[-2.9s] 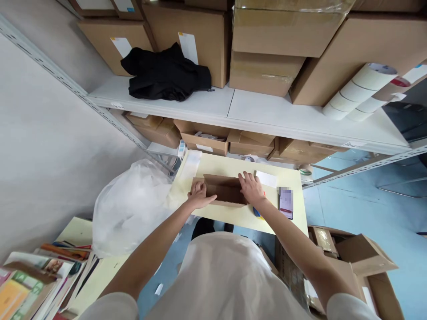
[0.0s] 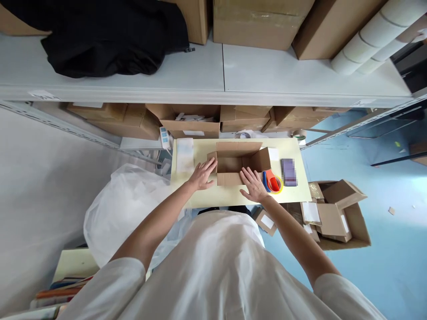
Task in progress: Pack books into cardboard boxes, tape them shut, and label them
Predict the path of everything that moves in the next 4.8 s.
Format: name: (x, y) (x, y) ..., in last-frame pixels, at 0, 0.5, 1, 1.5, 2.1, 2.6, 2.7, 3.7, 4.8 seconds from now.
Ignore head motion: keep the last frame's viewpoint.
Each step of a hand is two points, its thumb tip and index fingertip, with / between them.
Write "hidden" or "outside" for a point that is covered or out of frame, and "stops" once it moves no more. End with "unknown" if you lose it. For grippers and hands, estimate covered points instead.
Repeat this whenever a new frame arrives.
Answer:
small brown cardboard box: (239, 164) (233, 165) (230, 166) (230, 164) (230, 167) (228, 161) (227, 160) (222, 169) (224, 172)
white plastic-wrapped packet: (185, 155) (185, 155) (185, 152) (179, 137) (232, 168) (223, 168) (223, 168) (223, 168) hidden
left hand: (216, 182)/(217, 162) (218, 179)/(212, 162) (190, 163)/(177, 160) (174, 150)/(172, 148) (225, 167)/(227, 162) (203, 167)/(203, 165) (202, 167)/(204, 166) (204, 179)/(207, 177) (208, 180)/(205, 166)
right hand: (242, 189)/(241, 173) (242, 177)/(258, 163) (238, 180)/(257, 164) (237, 178)/(256, 163) (238, 180)/(255, 164) (254, 166)/(254, 156) (253, 168)/(250, 158) (241, 180)/(238, 173) (236, 180)/(237, 167)

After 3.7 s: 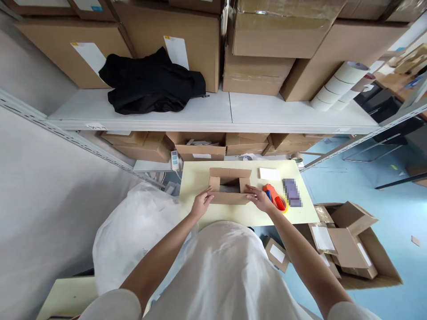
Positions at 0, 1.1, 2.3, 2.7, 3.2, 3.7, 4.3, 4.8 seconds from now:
small brown cardboard box: (230, 186) (231, 189) (234, 191) stops
blue and orange tape dispenser: (276, 198) (276, 198) (279, 182) (246, 185) (250, 184) (248, 185) (244, 186) (244, 186)
left hand: (213, 196)/(215, 194) (217, 197)/(214, 183) (230, 204)/(230, 189) (231, 206)/(231, 191) (233, 183)/(235, 186) (208, 189)/(207, 194) (212, 194)/(209, 190) (227, 209)/(222, 179)
right hand: (247, 196)/(244, 190) (243, 197)/(243, 184) (284, 184)/(284, 190) (247, 176)/(258, 182) (253, 176)/(262, 183) (250, 179)/(261, 184) (246, 180)/(257, 185) (246, 180)/(256, 186)

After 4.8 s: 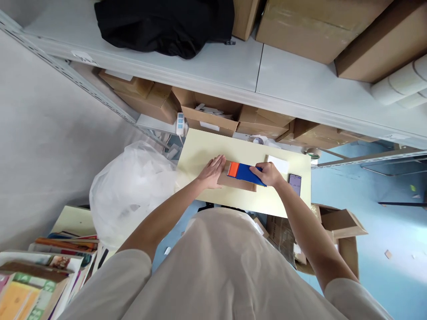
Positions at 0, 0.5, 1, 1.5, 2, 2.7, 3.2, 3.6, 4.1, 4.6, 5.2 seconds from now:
small brown cardboard box: (235, 176) (235, 175) (222, 168) (221, 168) (219, 170) (220, 169) (227, 178) (223, 170) (219, 167) (214, 168) (210, 170)
blue and orange tape dispenser: (246, 173) (275, 182) (260, 174) (267, 178) (260, 178) (277, 192) (273, 192) (273, 192) (276, 190) (273, 185) (276, 185)
left hand: (222, 189)/(224, 159) (222, 186)/(225, 160) (237, 185)/(236, 159) (246, 185)/(248, 167) (249, 184)/(246, 176) (202, 167)/(201, 159) (209, 170)/(209, 167) (209, 170)/(207, 162) (219, 169)/(215, 153) (240, 184)/(243, 163) (274, 171)/(269, 176)
right hand: (250, 168)/(259, 177) (277, 177)/(284, 185) (263, 169)/(270, 175) (269, 174)/(274, 181) (257, 174)/(260, 178) (257, 194)/(267, 180) (251, 177)/(248, 174) unknown

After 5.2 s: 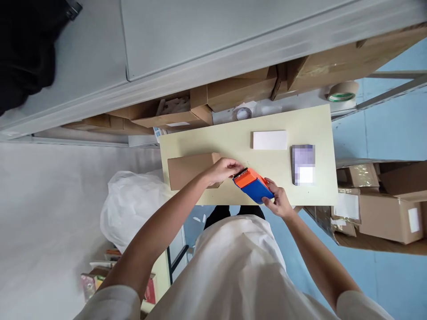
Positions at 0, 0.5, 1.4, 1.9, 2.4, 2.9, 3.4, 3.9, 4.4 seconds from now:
small brown cardboard box: (193, 171) (193, 171) (189, 171) (184, 172) (180, 173) (196, 168) (202, 173) (202, 172) (200, 158)
blue and orange tape dispenser: (253, 186) (258, 185) (225, 210) (221, 207) (217, 208) (224, 169) (224, 169) (233, 215) (235, 164)
left hand: (246, 168)/(244, 172) (245, 164)/(237, 167) (215, 171)/(211, 166) (212, 169)/(209, 164) (194, 184)/(202, 173) (205, 158)/(204, 145) (210, 156)/(214, 146) (211, 155)/(212, 146) (209, 166)/(202, 143)
right hand: (262, 198)/(264, 198) (266, 185)/(261, 195) (231, 205)/(222, 210) (227, 202)/(219, 207) (223, 201)/(216, 204) (232, 160)/(224, 163) (229, 171)/(228, 157) (239, 225)/(238, 202) (242, 170)/(236, 154)

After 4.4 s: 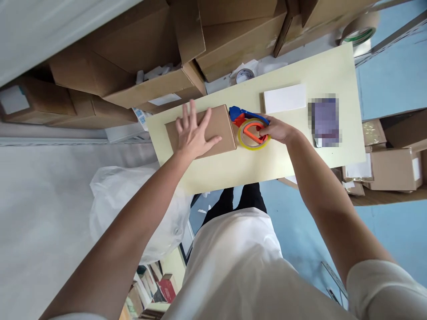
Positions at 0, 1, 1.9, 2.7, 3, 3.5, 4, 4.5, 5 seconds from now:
small brown cardboard box: (202, 133) (212, 135) (214, 141) (207, 140) (206, 139) (204, 141) (202, 145) (204, 147) (204, 148)
blue and orange tape dispenser: (250, 128) (249, 135) (257, 183) (255, 133) (270, 163) (271, 147) (283, 144) outside hidden
left hand: (217, 138)/(203, 109) (212, 137)/(192, 108) (219, 142)/(208, 104) (229, 142)/(215, 113) (230, 142)/(215, 113) (230, 147)/(216, 117) (214, 144)/(193, 122) (199, 163)/(177, 154) (195, 168)/(171, 155)
right hand: (257, 137)/(247, 119) (253, 146)/(252, 124) (264, 193)/(260, 169) (265, 140)/(254, 120) (279, 166)/(261, 146) (263, 144)/(252, 146) (303, 152)/(282, 133) unknown

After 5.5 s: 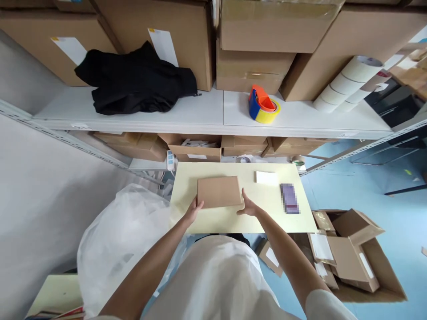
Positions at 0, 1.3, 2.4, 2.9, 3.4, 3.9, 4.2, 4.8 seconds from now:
small brown cardboard box: (219, 192) (233, 192) stops
white folded label strip: (266, 178) (266, 178) (265, 180) (265, 179) (268, 175) (261, 171) (256, 170) (261, 175)
left hand: (204, 200)/(202, 193) (216, 196)/(214, 194) (262, 177)/(260, 175) (262, 176)/(257, 173) (267, 175)/(264, 167) (259, 164)/(258, 167) (254, 159)/(252, 154) (262, 169)/(261, 173)
right hand: (238, 212)/(239, 189) (250, 200)/(250, 194) (266, 188)/(261, 183) (268, 183)/(265, 186) (278, 178)/(273, 177) (263, 173)/(265, 167) (264, 171)/(261, 172) (266, 171)/(263, 174)

